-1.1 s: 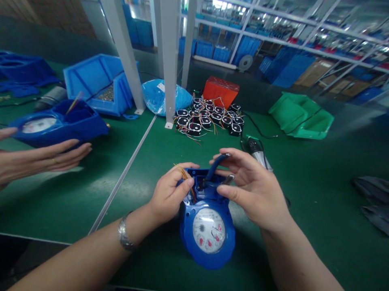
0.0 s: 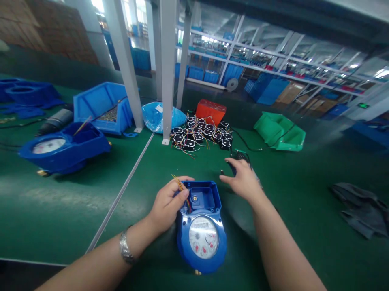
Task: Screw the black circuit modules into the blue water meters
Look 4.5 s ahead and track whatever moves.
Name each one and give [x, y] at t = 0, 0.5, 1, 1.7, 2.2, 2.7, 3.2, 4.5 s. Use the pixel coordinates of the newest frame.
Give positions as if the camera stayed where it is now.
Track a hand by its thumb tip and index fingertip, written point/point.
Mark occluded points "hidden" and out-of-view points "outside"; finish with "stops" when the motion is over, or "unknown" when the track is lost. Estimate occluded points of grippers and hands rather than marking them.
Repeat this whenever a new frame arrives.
blue water meter: [202, 226] [201, 224] [200, 224] [200, 228] [198, 232] [199, 229] stops
black circuit module with wires: [188, 144] [188, 144] [194, 153] [199, 160] [201, 181] [205, 195] [202, 194] [201, 197]
left hand: [187, 189]/[191, 190] [187, 188]/[193, 186] [187, 187]/[191, 190] [186, 188]/[191, 172] [179, 192]/[181, 170] [178, 192]/[187, 191] [177, 194]/[185, 195] [178, 194]/[184, 200]
right hand: [222, 176]/[227, 159] [196, 155]/[197, 146] [194, 157]/[195, 151] [198, 168]/[197, 155] [206, 190]/[199, 175] [211, 204]/[201, 189] [207, 203]/[198, 190] [209, 207]/[203, 195]

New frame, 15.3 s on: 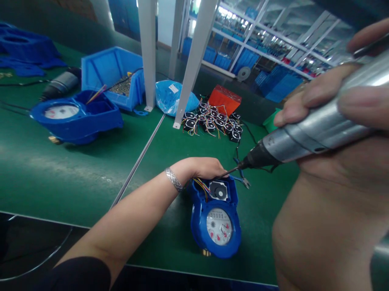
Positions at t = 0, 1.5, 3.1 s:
blue water meter: [216, 217] [215, 216] [217, 203]
silver electric screwdriver: [310, 132] hidden [292, 195]
left hand: [231, 175]/[221, 182] [230, 175]/[223, 182] [223, 207]/[201, 168]

